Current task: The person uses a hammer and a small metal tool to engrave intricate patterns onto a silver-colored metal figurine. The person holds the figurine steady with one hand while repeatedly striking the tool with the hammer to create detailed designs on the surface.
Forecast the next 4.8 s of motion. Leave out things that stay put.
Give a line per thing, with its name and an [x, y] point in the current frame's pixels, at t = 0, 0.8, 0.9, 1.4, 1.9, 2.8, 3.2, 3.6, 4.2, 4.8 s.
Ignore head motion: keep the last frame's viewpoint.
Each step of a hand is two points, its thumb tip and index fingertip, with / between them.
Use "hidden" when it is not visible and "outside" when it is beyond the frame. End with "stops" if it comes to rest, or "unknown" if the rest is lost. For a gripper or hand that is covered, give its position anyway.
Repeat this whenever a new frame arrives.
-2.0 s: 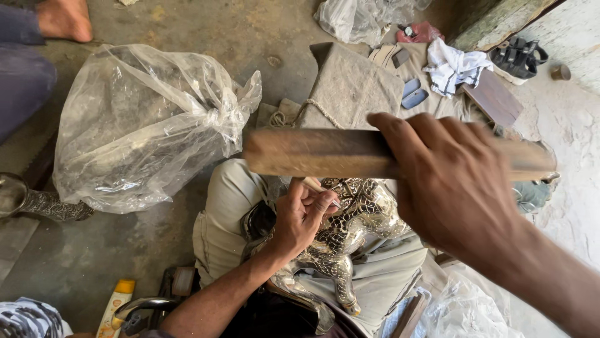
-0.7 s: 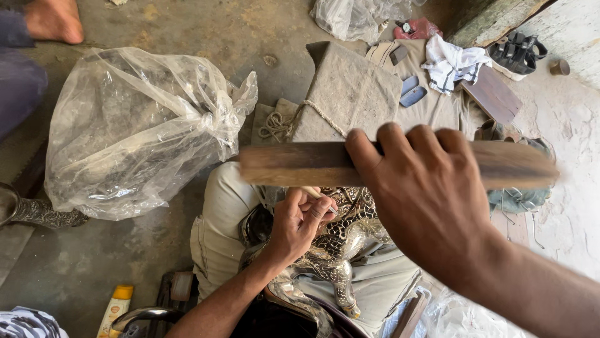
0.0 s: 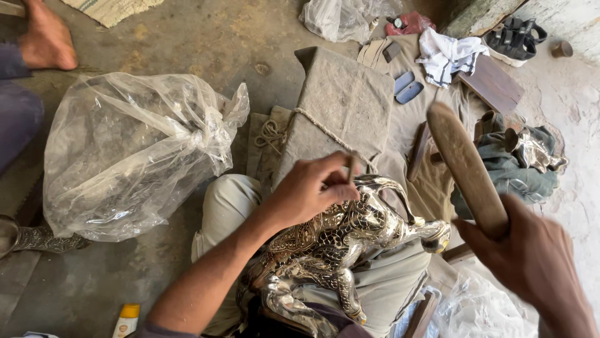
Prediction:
long wooden mallet stick: [478, 188] [533, 227] [473, 233] [441, 236] [494, 234] [445, 211] [472, 211] [499, 209] [453, 219] [440, 225]
small metal engraving chisel: [352, 172] [376, 198] [380, 209] [383, 210] [377, 190] [377, 196] [375, 194] [378, 196] [378, 204] [376, 205]
left hand: [356, 189]/[355, 175] [374, 214]/[388, 198] [366, 207]/[398, 203] [369, 203]/[389, 206] [374, 210]/[378, 194] [373, 214]/[383, 195] [371, 213]/[389, 192] [374, 215]/[380, 198] [363, 205]/[388, 197] [362, 205]/[384, 203]
right hand: [461, 228]/[491, 218] [469, 248]/[488, 239] [452, 254]/[474, 240] [437, 262]/[460, 254] [446, 265]/[468, 248] [449, 238]/[466, 217] [448, 242]/[460, 223] [446, 247]/[469, 232] [434, 246]/[460, 236] [432, 257]/[453, 245]

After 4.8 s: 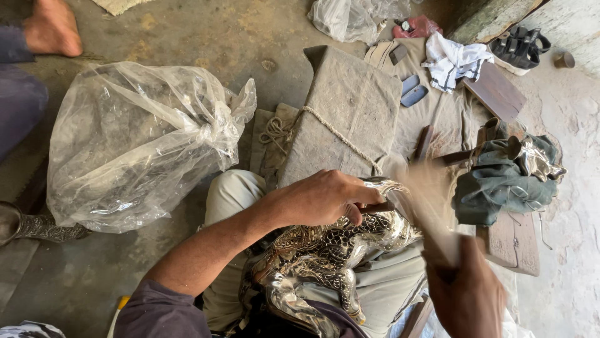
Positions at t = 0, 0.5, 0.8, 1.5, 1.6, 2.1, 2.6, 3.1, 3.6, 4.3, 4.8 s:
long wooden mallet stick: [436, 230] [428, 246] [447, 259] [428, 264] [486, 296] [470, 261] [501, 208] [394, 126] [403, 120] [423, 116] [391, 105]
small metal engraving chisel: [375, 207] [366, 214] [370, 216] [370, 226] [367, 227] [354, 196] [319, 174] [322, 185] [324, 181] [329, 180] [334, 179]
left hand: [361, 208]/[384, 207] [358, 209]/[385, 210] [361, 213]/[379, 213] [356, 211]/[374, 221] [357, 216]/[373, 224] [344, 193]/[356, 192] [323, 167]/[315, 155] [326, 181]/[322, 170] [328, 177]/[326, 173] [334, 177]/[332, 168] [338, 179]/[339, 168]
right hand: [428, 261]/[448, 249] [429, 264]/[453, 254] [427, 265]/[456, 256] [418, 267]/[451, 262] [423, 268]/[444, 269] [422, 264]/[445, 261] [456, 242]/[485, 227] [426, 132]/[418, 94] [397, 115]/[384, 96] [416, 119]/[406, 110] [422, 116]/[407, 109]

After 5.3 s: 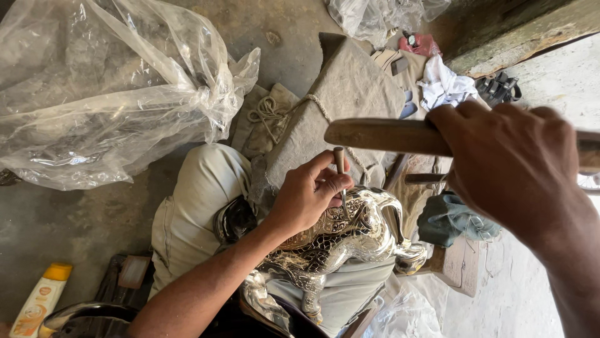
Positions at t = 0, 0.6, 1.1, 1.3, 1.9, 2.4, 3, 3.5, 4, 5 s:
long wooden mallet stick: [455, 139] [455, 139] [450, 140] [455, 146] [451, 147] [455, 172] [486, 226] [483, 195] [451, 190] [426, 196]
small metal engraving chisel: [341, 178] [343, 179] [344, 182] [342, 179] [344, 185] [344, 188] [380, 161] [390, 174] [396, 179] [387, 181]
engraved silver animal figurine: [323, 249] [323, 248] [324, 247] [324, 244] [326, 242] [333, 242] [342, 242] [333, 246] [340, 244] [346, 250]
left hand: [346, 179]/[348, 171] [348, 182]/[348, 174] [350, 184]/[352, 177] [350, 185]/[349, 176] [349, 188]/[350, 181] [353, 193]/[351, 188] [390, 175]/[384, 159] [389, 189]/[387, 171] [391, 196]/[392, 181] [388, 196]/[384, 182]
right hand: [461, 141]/[451, 136] [459, 137]/[456, 136] [452, 138]/[446, 129] [440, 142]/[438, 134] [447, 145]/[438, 127] [447, 171]/[448, 146] [458, 252]/[467, 244] [445, 231]/[457, 212] [427, 229]/[438, 211] [423, 219]/[426, 203]

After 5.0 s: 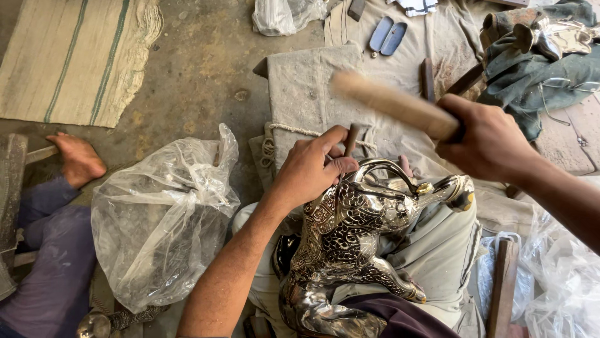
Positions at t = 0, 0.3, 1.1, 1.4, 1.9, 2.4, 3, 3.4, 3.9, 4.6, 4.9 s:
long wooden mallet stick: [427, 117] [429, 92] [414, 100] [403, 104] [406, 107] [395, 102] [393, 105] [394, 106] [379, 103] [385, 85] [392, 117]
small metal engraving chisel: [349, 148] [348, 146] [341, 153] [341, 153] [336, 154] [336, 155] [335, 153] [335, 154] [333, 159] [336, 162] [337, 163]
left hand: [357, 161]/[349, 149] [359, 160]/[349, 148] [352, 166]/[345, 156] [351, 163]/[346, 153] [347, 161]/[343, 153] [348, 164]/[341, 154] [345, 162]/[343, 153] [345, 164]/[342, 156] [345, 169]/[340, 159] [346, 171]/[342, 163] [346, 174]/[338, 168]
right hand: [437, 144]/[434, 124] [437, 138]/[435, 117] [440, 127]/[435, 111] [416, 129]/[414, 110] [423, 126]/[423, 112] [413, 122]/[409, 104] [404, 128]/[408, 109] [400, 133]/[409, 111] [406, 126]/[402, 112] [402, 135]/[397, 119] [417, 128]/[407, 116]

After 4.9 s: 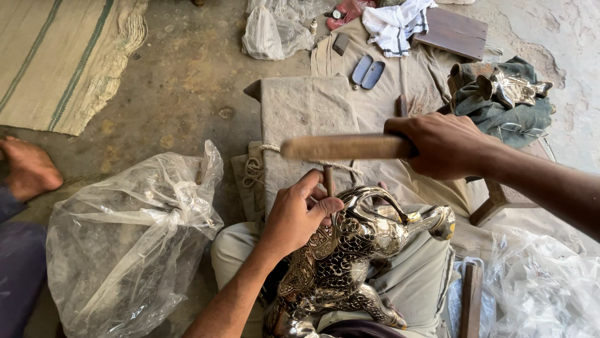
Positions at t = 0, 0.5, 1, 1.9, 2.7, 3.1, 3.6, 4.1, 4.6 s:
long wooden mallet stick: [380, 147] [376, 127] [393, 150] [379, 147] [381, 146] [381, 151] [402, 171] [397, 157] [401, 165]
small metal engraving chisel: [330, 189] [329, 189] [331, 191] [330, 195] [334, 198] [333, 199] [335, 206] stops
engraved silver animal figurine: [337, 256] [338, 256] [338, 253] [339, 254] [340, 252] [340, 251] [341, 252] [346, 249] [349, 249]
left hand: [340, 200]/[330, 193] [341, 200]/[334, 193] [341, 200]/[335, 193] [342, 206]/[337, 196] [344, 210]/[338, 201] [343, 213]/[337, 204] [345, 216]/[335, 206] [349, 217]/[339, 210] [350, 218]/[344, 212]
right hand: [403, 159]/[393, 147] [401, 160]/[392, 146] [412, 153]/[408, 151] [413, 161]/[408, 156] [416, 165]/[410, 155] [416, 168]/[412, 163] [420, 174]/[416, 169] [416, 178]/[412, 162] [421, 192]/[419, 170]

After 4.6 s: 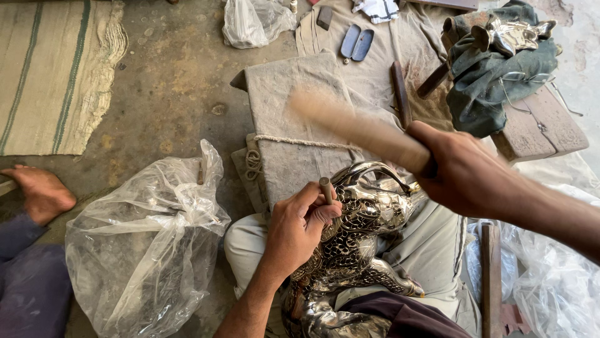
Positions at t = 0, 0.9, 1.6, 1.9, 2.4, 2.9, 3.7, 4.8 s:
long wooden mallet stick: [389, 144] [411, 176] [420, 185] [449, 176] [482, 173] [475, 202] [446, 219] [448, 228]
small metal engraving chisel: [327, 196] [336, 202] [345, 201] [345, 200] [352, 206] [363, 212] [370, 222] [373, 226]
engraved silver animal figurine: [344, 238] [332, 248] [328, 253] [331, 249] [331, 250] [335, 252] [330, 255] [330, 256]
left hand: [341, 207]/[336, 201] [343, 210]/[337, 202] [350, 214]/[347, 198] [350, 217]/[347, 199] [357, 222]/[356, 204] [359, 230]/[365, 207] [354, 209]/[376, 211] [362, 214]/[383, 216]
right hand: [413, 169]/[408, 146] [435, 185]/[436, 158] [440, 210]/[451, 187] [440, 217]/[464, 189] [436, 225]/[463, 206] [446, 239]/[467, 223] [435, 242]/[451, 228] [443, 237]/[466, 233]

